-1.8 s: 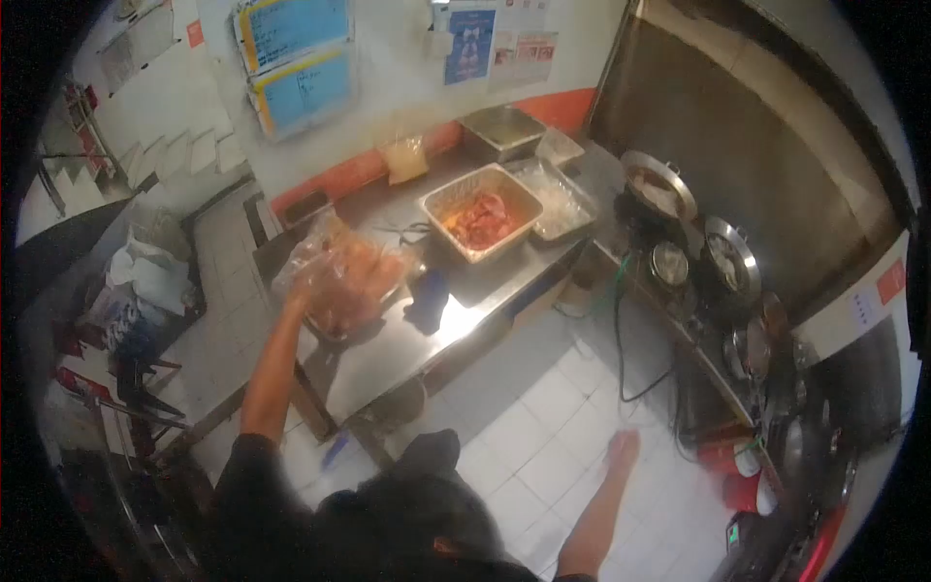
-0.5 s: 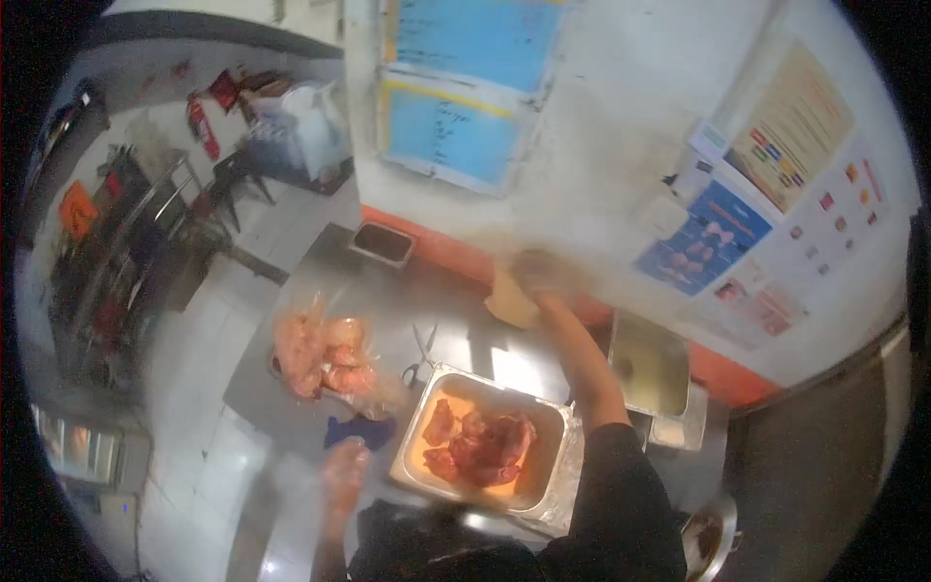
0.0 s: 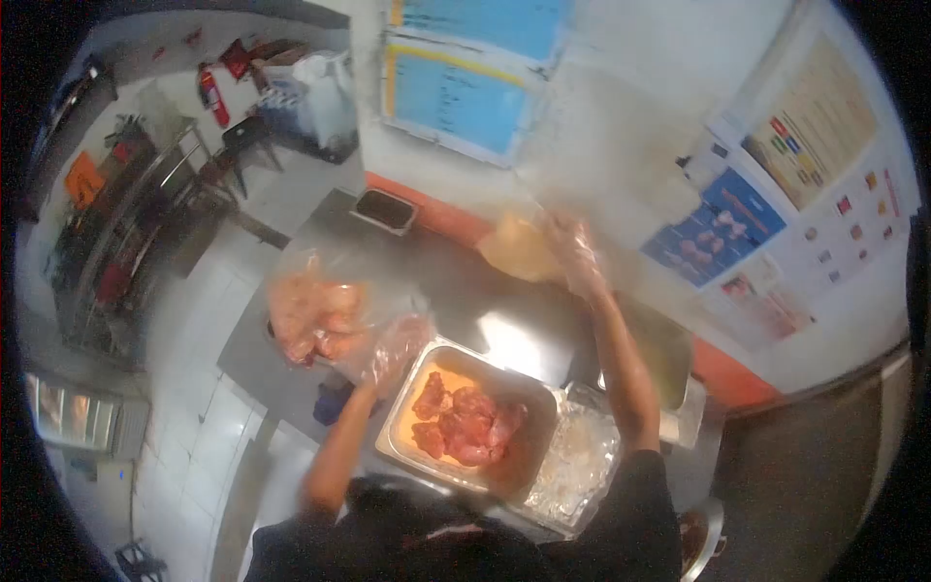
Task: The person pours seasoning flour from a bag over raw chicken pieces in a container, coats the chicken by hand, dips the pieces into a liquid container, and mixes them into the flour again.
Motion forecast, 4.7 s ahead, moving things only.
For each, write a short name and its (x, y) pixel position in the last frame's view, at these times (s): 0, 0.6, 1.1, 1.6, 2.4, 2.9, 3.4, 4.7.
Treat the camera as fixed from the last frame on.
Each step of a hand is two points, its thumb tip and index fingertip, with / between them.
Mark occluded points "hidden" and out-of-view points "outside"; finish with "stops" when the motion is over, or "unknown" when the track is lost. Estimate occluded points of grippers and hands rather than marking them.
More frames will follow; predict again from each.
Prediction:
plastic bag of seasoning flour: (524, 247) (457, 378) (486, 377) (475, 386) (476, 410) (486, 380) (448, 361) (527, 270)
left hand: (422, 345)/(425, 322) (411, 386)/(427, 345) (445, 390)/(454, 342) (429, 407)/(445, 356) (424, 427)/(442, 387) (438, 390)/(450, 350) (425, 393)/(418, 364) (458, 343)/(483, 351)
right hand: (543, 219)/(545, 222) (522, 402)/(524, 392) (554, 405)/(546, 401) (537, 413)/(534, 408) (514, 443)/(527, 436) (550, 400)/(546, 393) (465, 338)/(461, 323) (546, 266)/(550, 262)

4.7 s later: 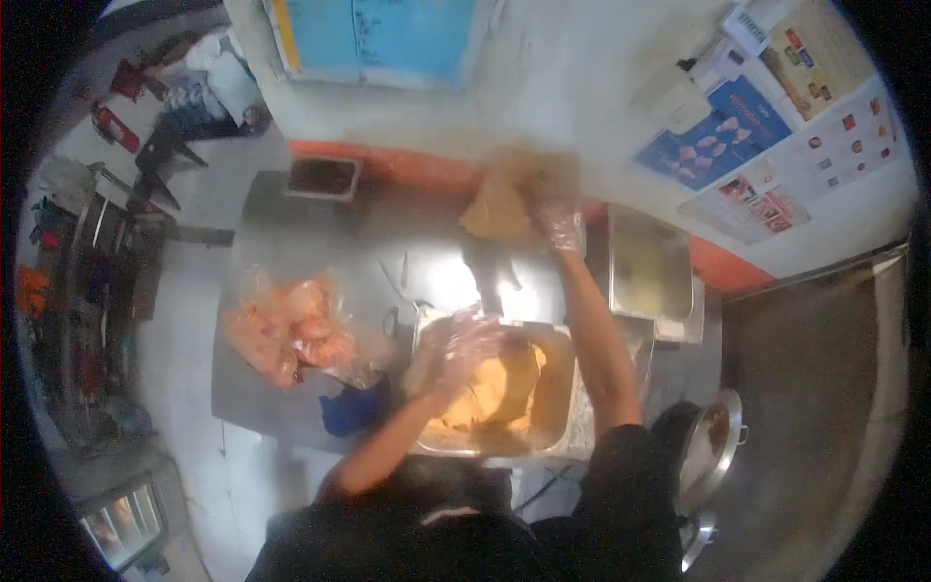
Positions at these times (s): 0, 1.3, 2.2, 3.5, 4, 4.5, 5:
left hand: (458, 322)/(484, 315) (464, 352)/(442, 335) (493, 442)/(485, 396) (462, 391)/(452, 377) (473, 386)/(470, 365) (501, 429)/(496, 400) (481, 413)/(481, 387)
right hand: (531, 198)/(534, 191) (516, 355)/(525, 337) (505, 431)/(505, 415) (546, 386)/(537, 381) (501, 388)/(505, 384) (515, 446)/(519, 433) (534, 382)/(525, 376)

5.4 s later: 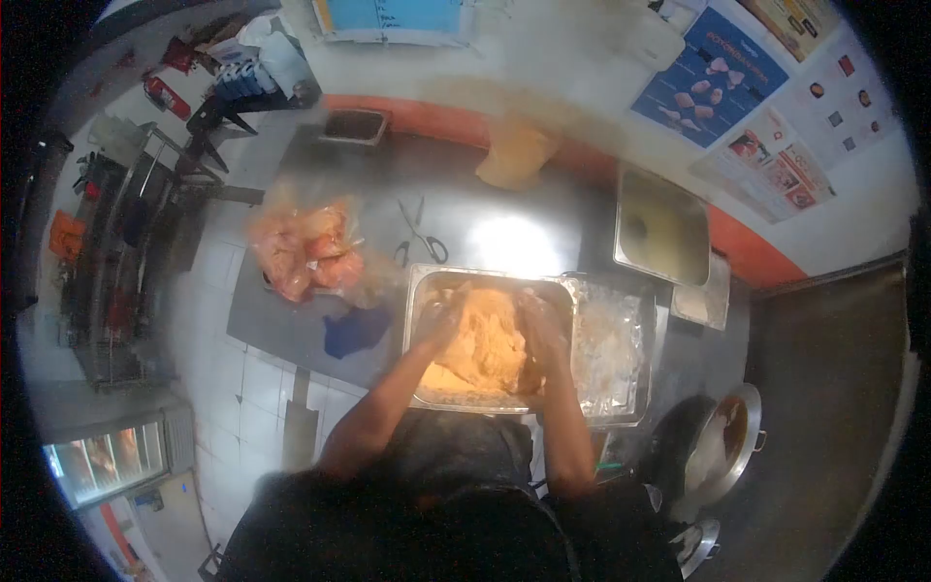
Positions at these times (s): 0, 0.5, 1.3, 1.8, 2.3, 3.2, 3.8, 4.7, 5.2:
steel pan of seasoning flour: (487, 339) (487, 339) (496, 354) (498, 349) (497, 346) (496, 356) (501, 358) (499, 349) (499, 349)
left hand: (462, 306)/(461, 288) (526, 366)/(518, 344) (514, 384)/(524, 357) (464, 343)/(459, 316) (476, 298)/(505, 293) (479, 373)/(497, 349) (486, 324)/(497, 310) (468, 357)/(480, 337) (475, 361)/(470, 339)
right hand: (527, 293)/(521, 298) (517, 357)/(526, 353) (509, 404)/(519, 400) (524, 354)/(537, 333) (528, 306)/(532, 320) (517, 381)/(528, 387) (529, 336)/(538, 324) (509, 333)/(515, 325) (506, 358)/(505, 342)

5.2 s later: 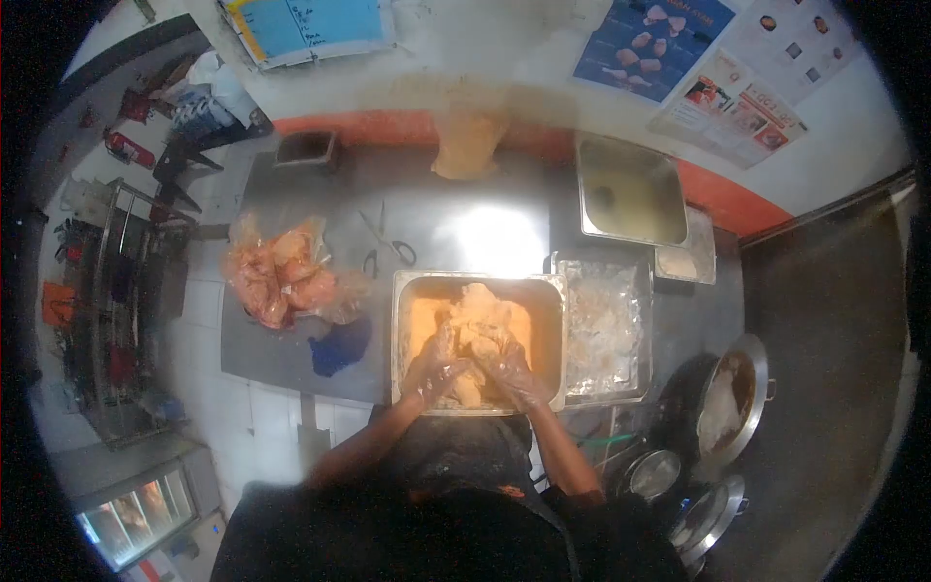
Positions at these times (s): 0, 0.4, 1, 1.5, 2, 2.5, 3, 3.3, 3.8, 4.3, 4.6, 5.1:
chicken piece: hidden hidden (487, 304) (504, 308) (525, 309) (507, 307) (506, 304) (522, 306) (521, 312) (521, 310) (514, 328) (595, 335)
chicken piece: hidden hidden hidden (446, 312) (429, 307) (434, 310) (447, 304) (478, 312) (473, 315) (464, 310) (431, 319) (431, 344)
left hand: (456, 358)/(449, 336) (444, 349)/(450, 324) (456, 332)/(449, 310) (458, 309)/(448, 305) (446, 307)/(442, 301) (458, 317)/(453, 297) (445, 326)/(442, 300) (472, 328)/(468, 303) (476, 329)/(475, 303) (464, 327)/(456, 297) (450, 319)/(445, 305) (451, 349)/(434, 324)
right hand: (482, 351)/(480, 335) (490, 350)/(499, 339) (489, 305)/(504, 302) (503, 320)/(510, 322) (500, 315)/(510, 317) (481, 312)/(493, 310) (491, 304)/(508, 304) (509, 319)/(525, 309) (519, 325)/(520, 326) (508, 338)/(512, 323) (518, 354)/(526, 332) (569, 343)/(582, 331)

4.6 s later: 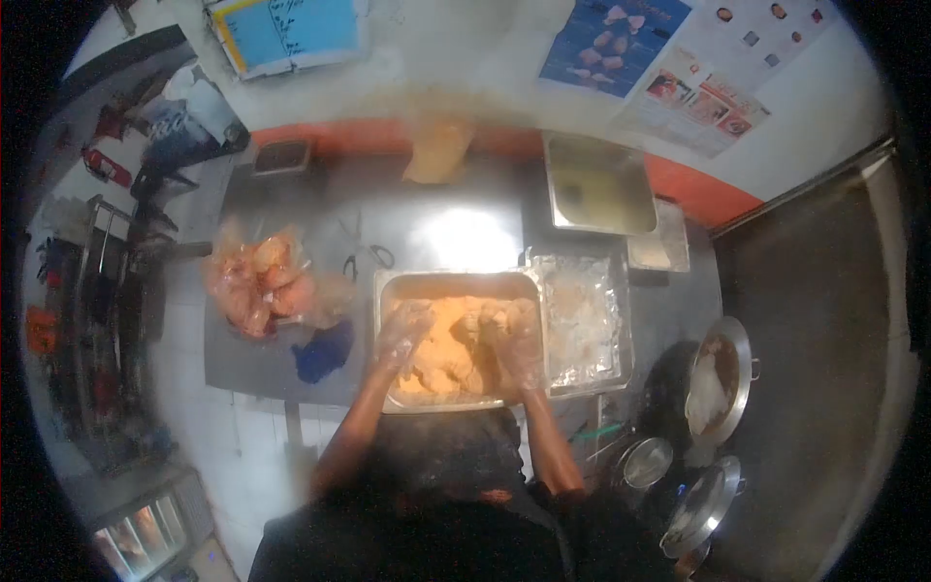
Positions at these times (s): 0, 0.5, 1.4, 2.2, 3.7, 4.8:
chicken piece: (495, 322) (553, 310) (582, 334) stops
chicken piece: (413, 316) (415, 342) (453, 305) (465, 317) (574, 323) (570, 300)
left hand: (432, 315)/(426, 302) (434, 346)/(416, 323) (458, 311)/(454, 298) (452, 336)/(443, 317) (429, 327)/(413, 316) (433, 330)/(424, 342)
right hand: (501, 345)/(506, 323) (550, 328)/(561, 316) (463, 322)/(465, 310) (482, 329)/(493, 319) (571, 328)/(573, 327) (489, 343)/(489, 348)

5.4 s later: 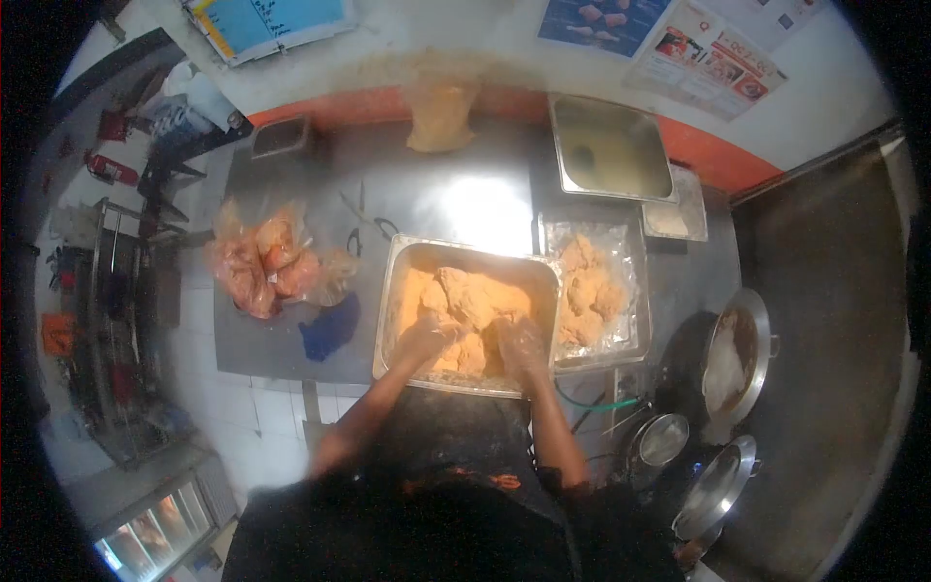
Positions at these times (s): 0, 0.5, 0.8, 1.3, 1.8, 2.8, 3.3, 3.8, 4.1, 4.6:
chicken piece: (512, 320) (520, 319) (498, 324) (482, 314) (499, 323) (617, 317) stops
chicken piece: (448, 329) (420, 319) (456, 316) (445, 313) (419, 319) (430, 317) (434, 323) (438, 329) (440, 332) (446, 319)
chicken piece: hidden hidden hidden hidden hidden (465, 350) (484, 349) (488, 352) (500, 329) (471, 326)
left hand: (457, 334)/(436, 328) (435, 334)/(435, 324) (454, 342)/(455, 327) (452, 332)/(446, 308) (418, 312)/(427, 299) (452, 314)/(433, 308) (461, 320)/(450, 329) (445, 309)/(447, 331) (458, 342)/(448, 328) (454, 340)/(460, 326)
right hand: (495, 327)/(502, 328) (508, 330)/(514, 321) (489, 332)/(491, 319) (463, 337)/(469, 319) (498, 330)/(502, 322) (458, 357)/(476, 361) (473, 343)/(480, 347) (469, 349)/(475, 356) (491, 334)/(495, 325) (460, 347)/(473, 322)

